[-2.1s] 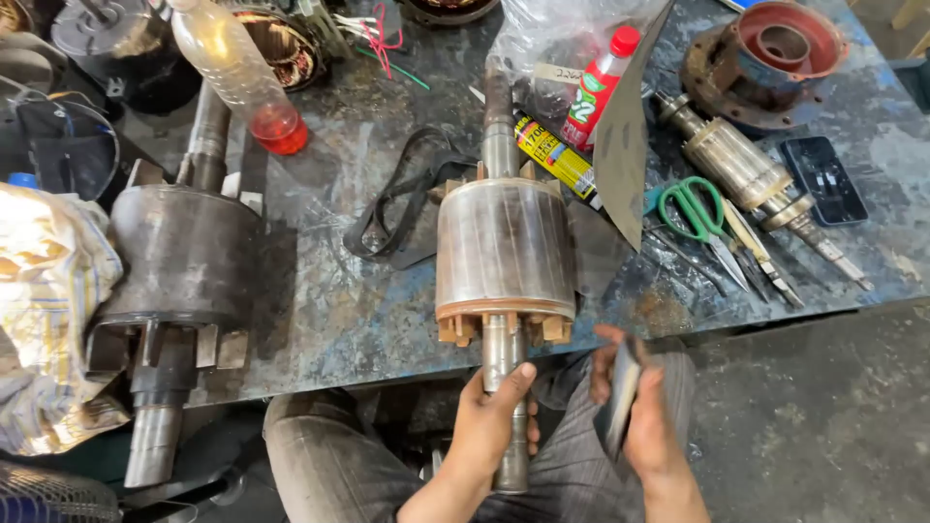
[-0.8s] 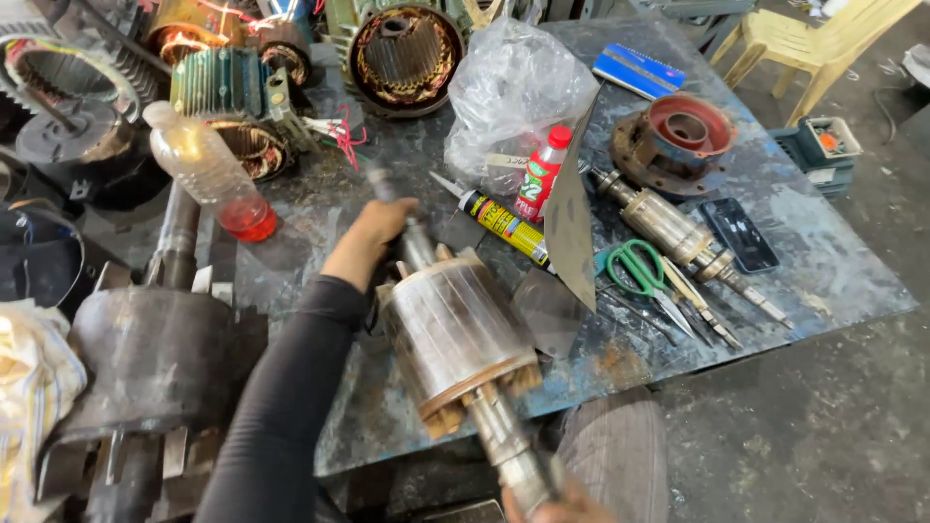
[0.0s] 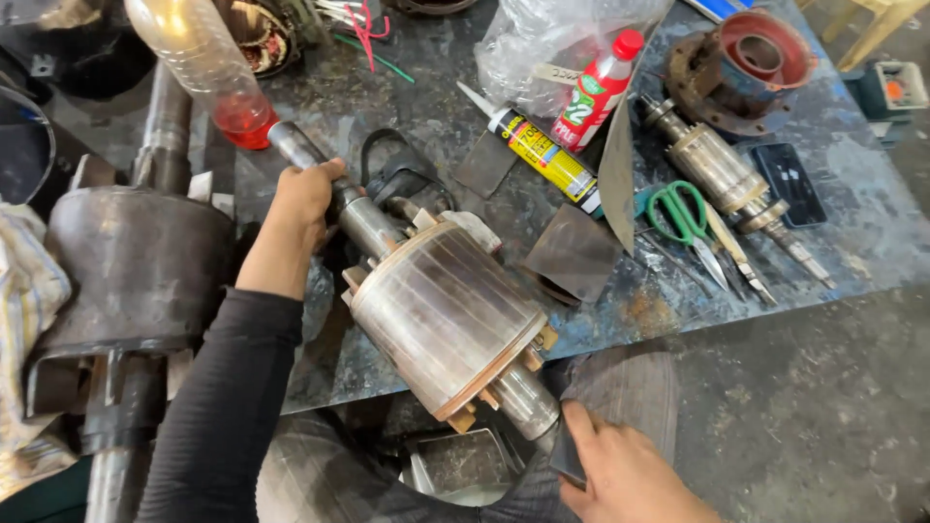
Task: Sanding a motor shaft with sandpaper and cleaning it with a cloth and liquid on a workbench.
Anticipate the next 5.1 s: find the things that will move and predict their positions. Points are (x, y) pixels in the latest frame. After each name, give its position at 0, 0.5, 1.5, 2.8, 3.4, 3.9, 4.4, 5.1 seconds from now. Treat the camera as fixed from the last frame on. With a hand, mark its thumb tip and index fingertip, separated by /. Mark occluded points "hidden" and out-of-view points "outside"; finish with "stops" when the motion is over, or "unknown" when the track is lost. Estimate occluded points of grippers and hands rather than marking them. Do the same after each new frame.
silver motor rotor with shaft and copper end ring: (445, 320) (496, 291) (457, 287) stops
small folded dark sandpaper: (568, 453) (594, 430) (544, 344) (509, 333) (503, 316) (487, 327) (447, 326) (488, 335)
left hand: (340, 161)/(327, 169) (434, 209)/(416, 176) (436, 294)/(410, 228) (429, 304)/(406, 242) (435, 307)/(409, 245) (429, 305)/(405, 245) (428, 303)/(408, 245) (420, 303)/(407, 247)
right hand: (557, 490)/(558, 417) (559, 474)/(577, 390) (527, 359)/(527, 307) (477, 350)/(493, 311) (473, 334)/(491, 297) (455, 337)/(476, 304) (424, 335)/(443, 309) (457, 337)/(473, 314)

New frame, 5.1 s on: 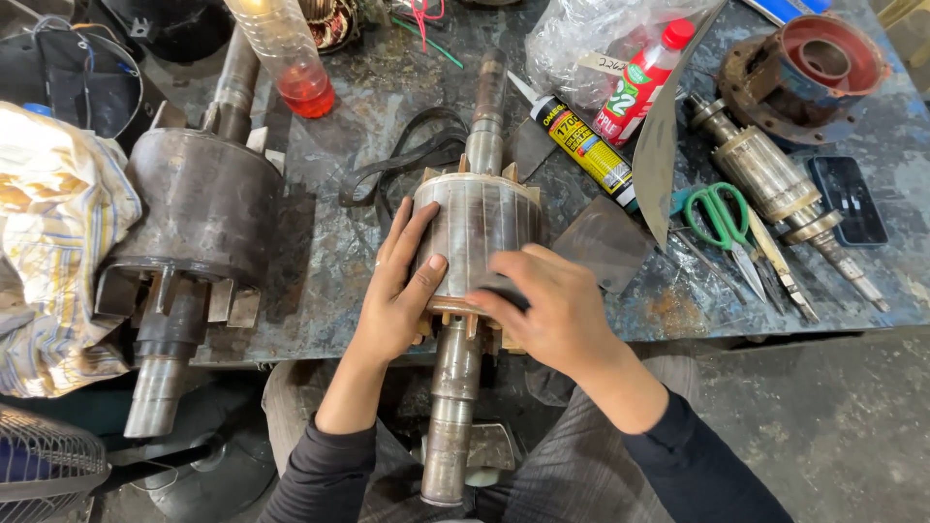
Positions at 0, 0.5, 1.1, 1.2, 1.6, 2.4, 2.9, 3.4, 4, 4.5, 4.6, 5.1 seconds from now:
silver motor rotor with shaft and copper end ring: (474, 244) (476, 245) (477, 244) (477, 245) (477, 246) (439, 239) (429, 241) (469, 252) (466, 249) (490, 252) (498, 251) (542, 256)
small folded dark sandpaper: (501, 289) (498, 266) (529, 296) (495, 297) (547, 308) (472, 283) (478, 270) (524, 282) (440, 276) (536, 291) (534, 290) (590, 286)
left hand: (440, 254)/(434, 202) (430, 249)/(438, 203) (426, 247)/(435, 202) (425, 246)/(434, 202) (428, 248)/(437, 203) (362, 250)/(372, 206) (357, 250)/(371, 208) (408, 281)/(416, 241) (479, 386)/(399, 326) (522, 390)/(508, 382) (532, 390)/(514, 385) (579, 423)/(563, 384)
right hand: (471, 288)/(489, 267) (460, 266)/(479, 243) (495, 298)/(518, 278) (463, 298)/(489, 279) (520, 312)/(538, 287) (437, 289)/(464, 264) (436, 286)/(462, 253) (486, 296)/(506, 261) (416, 299)/(435, 253) (504, 313)/(521, 270) (500, 315)/(522, 267) (566, 317)/(585, 240)

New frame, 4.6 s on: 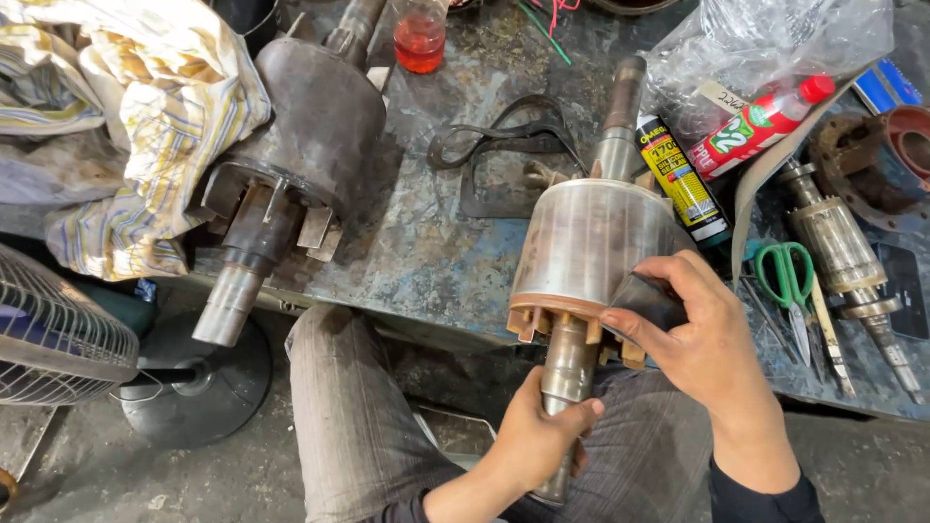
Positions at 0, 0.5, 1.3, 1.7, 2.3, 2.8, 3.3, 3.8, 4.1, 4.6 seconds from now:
silver motor rotor with shaft and copper end ring: (593, 256) (631, 272) (631, 269) (635, 275) (635, 274) (638, 275) (640, 276) stops
small folded dark sandpaper: (645, 302) (695, 312) (710, 314) (722, 338) (728, 340) (726, 343) (724, 304) (739, 338) (729, 328) (724, 334)
left hand: (599, 398)/(575, 389) (638, 441)/(623, 400) (636, 438)/(616, 409) (633, 440)/(621, 403) (638, 436)/(624, 404) (640, 437)/(628, 404) (643, 434)/(624, 415) (641, 434)/(628, 401) stops
right hand: (606, 317)/(632, 277) (667, 335)/(696, 267) (686, 330)/(712, 323) (706, 346)/(729, 357) (721, 355)/(712, 351) (709, 360)/(717, 343) (706, 318)/(729, 314) (714, 353)/(748, 325) (704, 347)/(752, 308) (701, 354)/(732, 307)

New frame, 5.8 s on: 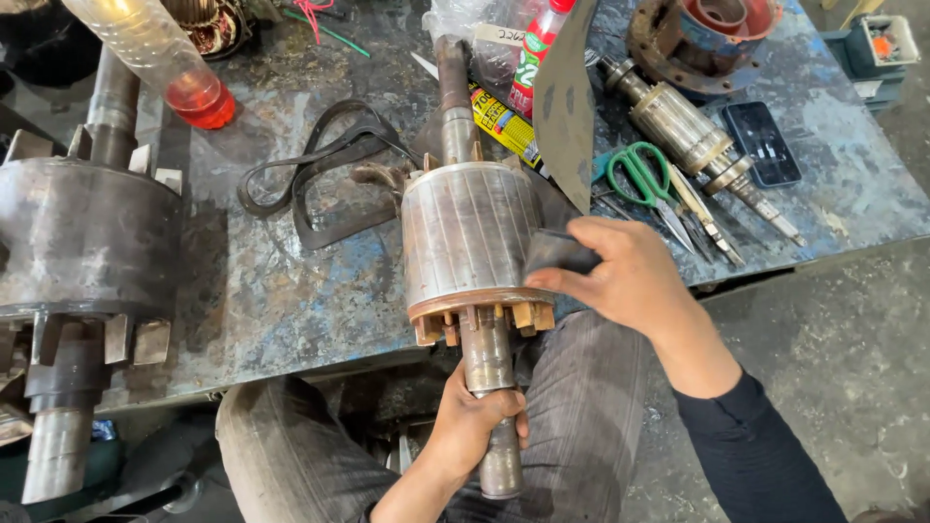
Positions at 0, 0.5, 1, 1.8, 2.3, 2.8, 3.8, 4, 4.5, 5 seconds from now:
silver motor rotor with shaft and copper end ring: (472, 240) (473, 240) (473, 241) (474, 242) (478, 244) (479, 237) (478, 235) (490, 232) (505, 229) (507, 229)
small folded dark sandpaper: (559, 254) (523, 267) (454, 273) (449, 271) (527, 298) (533, 327) (466, 328) (509, 323) (551, 316) (577, 303)
left hand: (524, 397)/(504, 370) (524, 395)/(507, 369) (520, 394)/(503, 373) (523, 394)/(506, 370) (475, 366)/(460, 346) (483, 337)/(507, 320) (436, 295)/(394, 340) (470, 293)/(425, 342) (526, 285)/(492, 225) (538, 288)/(534, 227)
right hand: (524, 293)/(586, 274) (496, 292)/(550, 283) (425, 302)/(492, 275) (423, 300)/(474, 266) (541, 305)/(536, 282) (540, 367)/(546, 306) (510, 295)/(519, 302) (547, 290)/(546, 301) (588, 287)/(585, 300) (517, 364)/(548, 283)

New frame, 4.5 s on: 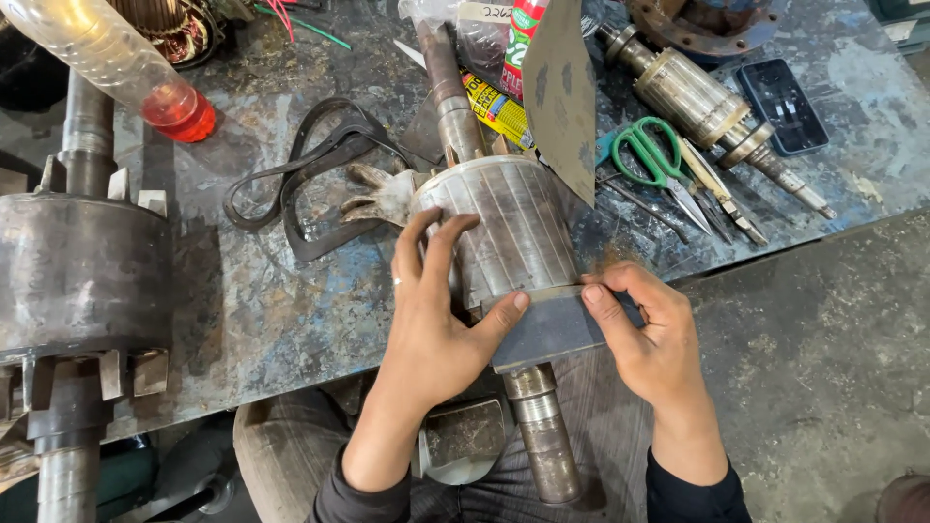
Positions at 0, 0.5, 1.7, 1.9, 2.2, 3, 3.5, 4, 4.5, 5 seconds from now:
small folded dark sandpaper: (552, 327) (579, 313) (591, 325) (568, 329) (520, 330) (593, 269) (571, 258) (596, 265) (550, 265) (532, 281)
left hand: (523, 298)/(481, 234) (536, 299)/(528, 232) (508, 214)/(532, 193) (507, 216)/(532, 195) (502, 216)/(527, 193) (492, 211)/(515, 193) (488, 211)/(512, 192) (483, 208)/(511, 193) (478, 209)/(507, 194) (457, 220)/(504, 195)
right hand: (591, 292)/(590, 304) (518, 382)/(547, 293) (538, 340)/(565, 299) (538, 331)/(547, 299) (521, 321)/(510, 303) (588, 279)/(571, 267) (549, 291)/(574, 269) (564, 295)/(590, 264) (519, 301)/(548, 266) (499, 312)/(532, 279)

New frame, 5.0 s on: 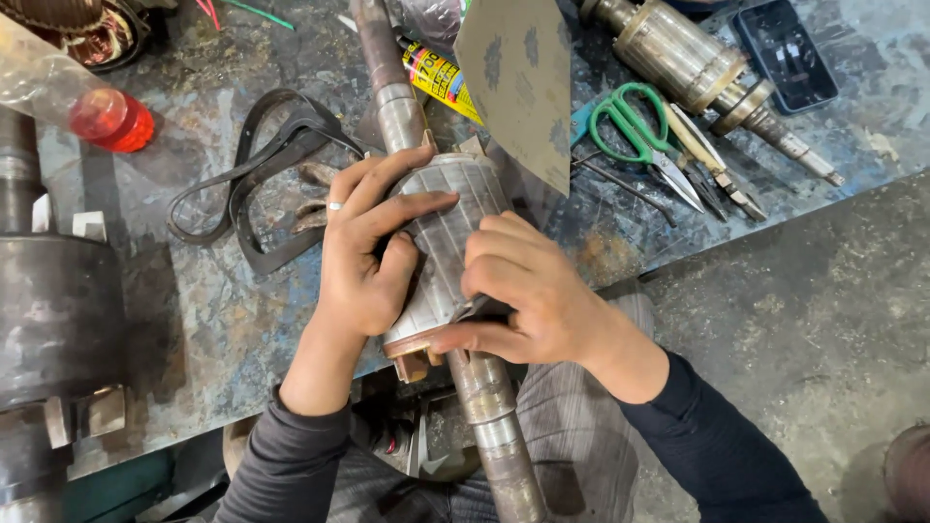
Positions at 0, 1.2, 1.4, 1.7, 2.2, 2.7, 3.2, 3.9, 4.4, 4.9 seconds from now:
silver motor rotor with shaft and copper end ring: (442, 250) (443, 255) (434, 256) (428, 261) (423, 259) (423, 260) (422, 269) (424, 259) (431, 254) (434, 261)
small folded dark sandpaper: (482, 307) (483, 287) (407, 306) (498, 279) (494, 292) (467, 276) (462, 292) (372, 308) (442, 295) (513, 275)
left hand: (398, 238)/(450, 204) (391, 237)/(448, 200) (387, 228)/(444, 208) (384, 238)/(445, 209) (380, 242)/(440, 209) (389, 237)/(443, 207) (385, 238)/(437, 209) (345, 215)/(367, 169) (376, 200)/(397, 167) (374, 203)/(398, 172)
right hand: (444, 348)/(484, 302) (433, 330)/(470, 276) (366, 349)/(396, 287) (458, 318)/(490, 262) (451, 341)/(481, 279) (437, 322)/(465, 265) (424, 339)/(458, 278) (355, 348)/(374, 283) (408, 351)/(435, 278) (467, 316)/(494, 270)

